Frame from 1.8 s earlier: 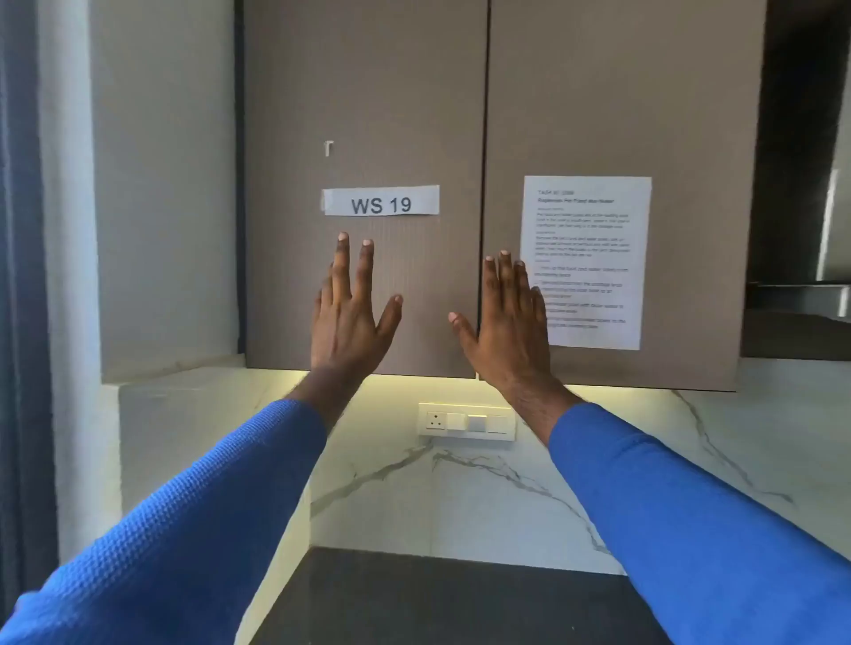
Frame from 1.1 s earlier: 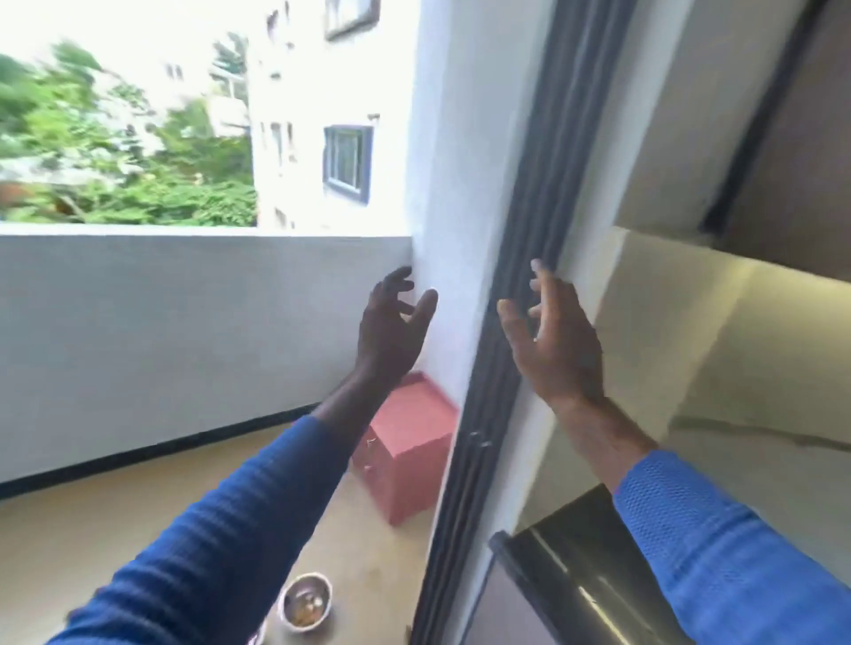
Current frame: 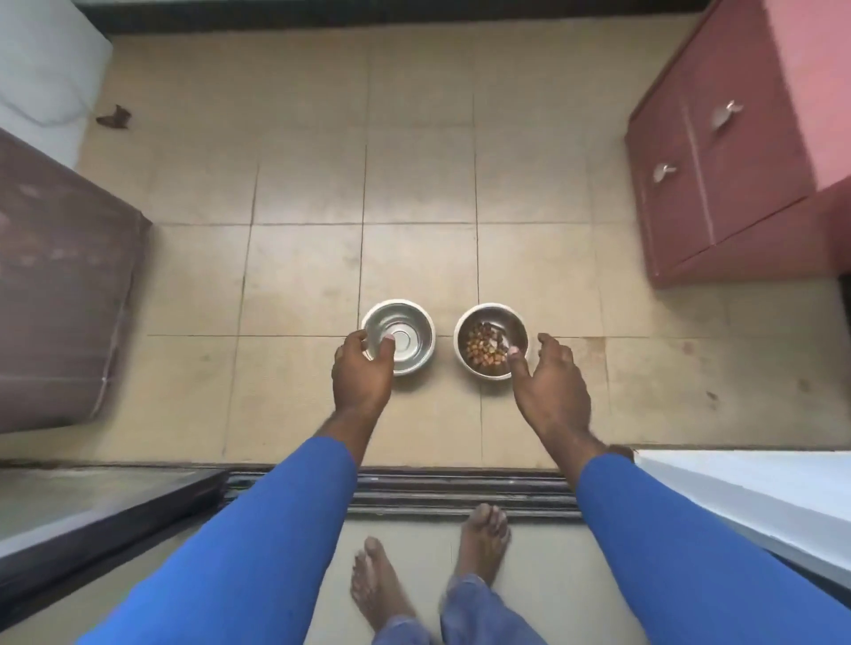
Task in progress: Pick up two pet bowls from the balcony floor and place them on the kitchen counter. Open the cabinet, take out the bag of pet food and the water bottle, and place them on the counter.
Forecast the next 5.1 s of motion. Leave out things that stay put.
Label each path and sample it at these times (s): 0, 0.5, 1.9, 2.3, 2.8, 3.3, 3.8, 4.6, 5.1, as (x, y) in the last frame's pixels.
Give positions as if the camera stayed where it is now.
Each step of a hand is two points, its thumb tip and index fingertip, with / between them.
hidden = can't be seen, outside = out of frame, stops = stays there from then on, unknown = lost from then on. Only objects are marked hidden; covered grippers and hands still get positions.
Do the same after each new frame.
left hand: (389, 337)/(368, 335) (376, 351)/(355, 333) unknown

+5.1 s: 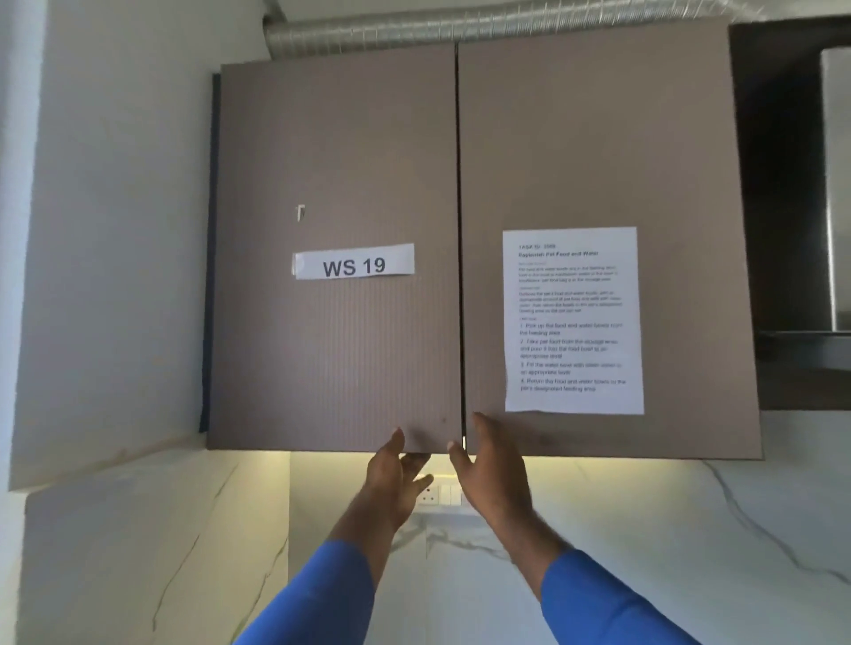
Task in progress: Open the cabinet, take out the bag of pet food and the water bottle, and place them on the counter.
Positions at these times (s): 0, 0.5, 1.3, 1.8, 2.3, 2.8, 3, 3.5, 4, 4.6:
brown cabinet door labeled WS 19: (339, 253) (329, 236) (40, 151) (118, 226) stops
yellow pet food bag: hidden hidden (391, 364) (391, 364) (391, 364) (403, 365) (404, 365) (395, 366) (429, 522) outside
left hand: (401, 433)/(421, 437) (374, 433)/(351, 460) outside (238, 323)/(214, 246) (350, 381)/(337, 371) (375, 345)/(388, 361) (377, 345)/(388, 362) (375, 356)/(365, 364) (423, 548)/(397, 498) outside
right hand: (451, 440)/(473, 414) (424, 377)/(453, 364) outside (226, 434)/(234, 420) (387, 383)/(414, 367) (385, 375)/(434, 358) (375, 378)/(425, 360) (367, 394)/(419, 360) (418, 616)/(471, 506) outside

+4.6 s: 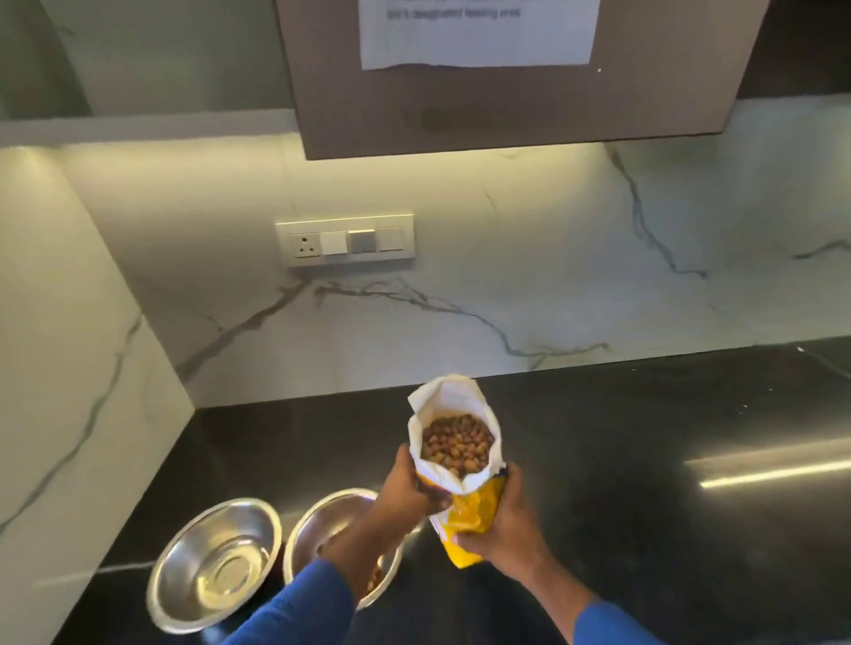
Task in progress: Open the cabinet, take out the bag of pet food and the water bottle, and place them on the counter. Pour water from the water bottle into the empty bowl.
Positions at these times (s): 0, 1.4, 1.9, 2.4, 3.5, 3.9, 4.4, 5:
steel water bowl: (214, 565) (214, 565) (214, 565) (214, 565) (214, 565) (224, 561) (243, 484) (232, 474)
yellow pet food bag: (456, 472) hidden hidden hidden (408, 458) stops
translucent green water bottle: outside outside outside outside (227, 444) (267, 424) (293, 414) (291, 427)
left hand: (452, 509)/(429, 453) outside outside outside (154, 532)/(142, 526) (177, 534)/(185, 530) (189, 500)/(189, 497) (194, 504)/(188, 496)
right hand: (452, 542)/(493, 471) outside outside/(37, 17) outside/(47, 10) (203, 520)/(241, 440) (261, 481)/(270, 416) (300, 461)/(298, 403) (314, 460)/(295, 404)

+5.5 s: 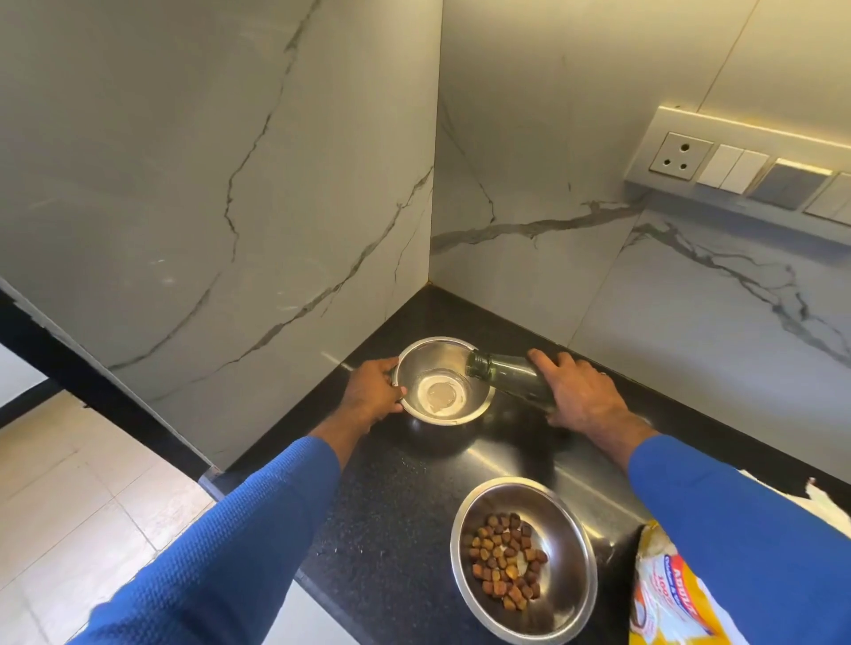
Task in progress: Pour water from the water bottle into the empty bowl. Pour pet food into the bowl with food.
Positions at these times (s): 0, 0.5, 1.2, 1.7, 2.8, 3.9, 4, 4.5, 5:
yellow pet food bag: (685, 592) (685, 592) (685, 592) (685, 592) (685, 592) (685, 592) (685, 592) outside (747, 610)
translucent green water bottle: (521, 378) (520, 378) (526, 370) (529, 369) (523, 358) (537, 389) stops
left hand: (403, 392)/(398, 358) (403, 392)/(397, 357) (403, 393)/(396, 358) (404, 393)/(396, 358) (407, 403)/(388, 362) (521, 427)/(508, 373) (562, 467)/(561, 410) outside/(726, 588) outside/(711, 526)
right hand: (544, 424)/(532, 347) (549, 418)/(528, 347) (549, 410)/(532, 341) (555, 404)/(536, 338) (497, 407)/(543, 353) (546, 444)/(628, 374) (574, 485)/(666, 410) outside outside/(777, 608)

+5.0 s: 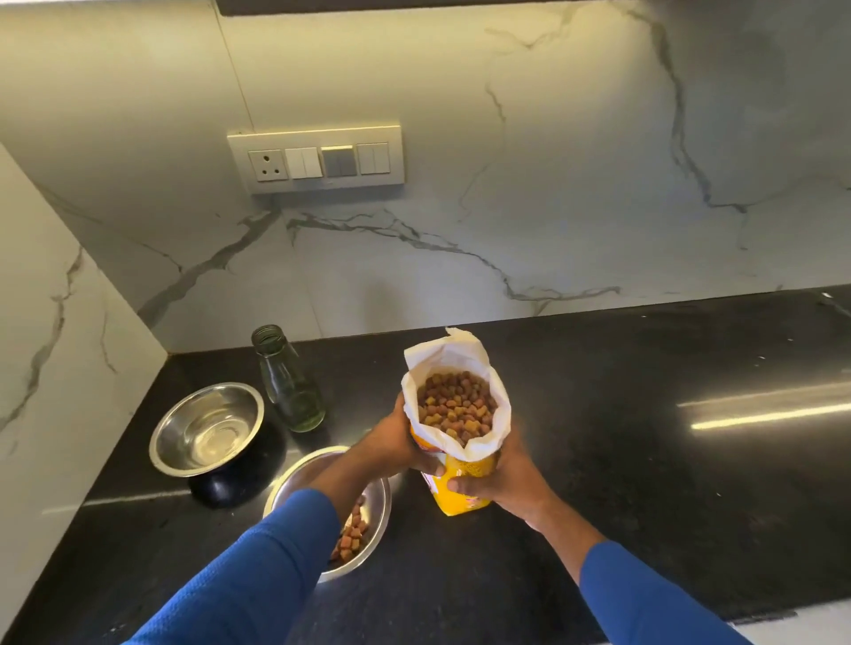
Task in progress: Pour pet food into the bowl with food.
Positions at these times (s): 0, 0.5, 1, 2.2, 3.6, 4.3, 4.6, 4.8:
yellow pet food bag: (456, 423) (468, 400) (467, 450) (441, 453) (438, 442) stops
left hand: (444, 477)/(426, 390) (492, 437)/(434, 381) (515, 509)/(448, 456) (455, 498)/(435, 478) (442, 486)/(430, 470) (428, 484)/(423, 466) stops
right hand: (449, 496)/(480, 410) (487, 449)/(482, 378) (507, 506)/(462, 417) (443, 492)/(397, 428) (422, 485)/(385, 427) (405, 481)/(380, 425) (407, 484)/(376, 429) (409, 491)/(376, 433)

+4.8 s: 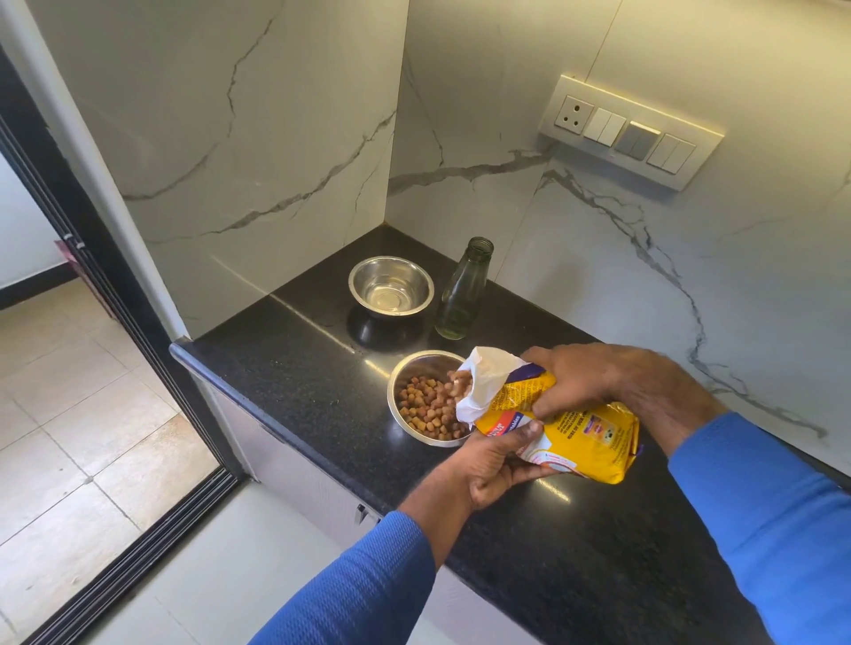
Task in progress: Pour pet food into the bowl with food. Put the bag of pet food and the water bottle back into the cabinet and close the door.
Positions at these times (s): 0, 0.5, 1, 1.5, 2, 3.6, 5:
yellow pet food bag: (545, 416) (543, 418) (547, 426) (569, 424) (591, 406) (597, 322) outside
left hand: (543, 432)/(537, 419) (544, 436)/(537, 421) (564, 460)/(540, 423) (596, 473)/(560, 411) (574, 443)/(571, 389) (583, 348)/(597, 271) outside
right hand: (531, 421)/(521, 368) (535, 419)/(523, 366) (565, 458)/(549, 386) (562, 469)/(591, 394) (572, 444)/(612, 399) (566, 359)/(636, 309) outside

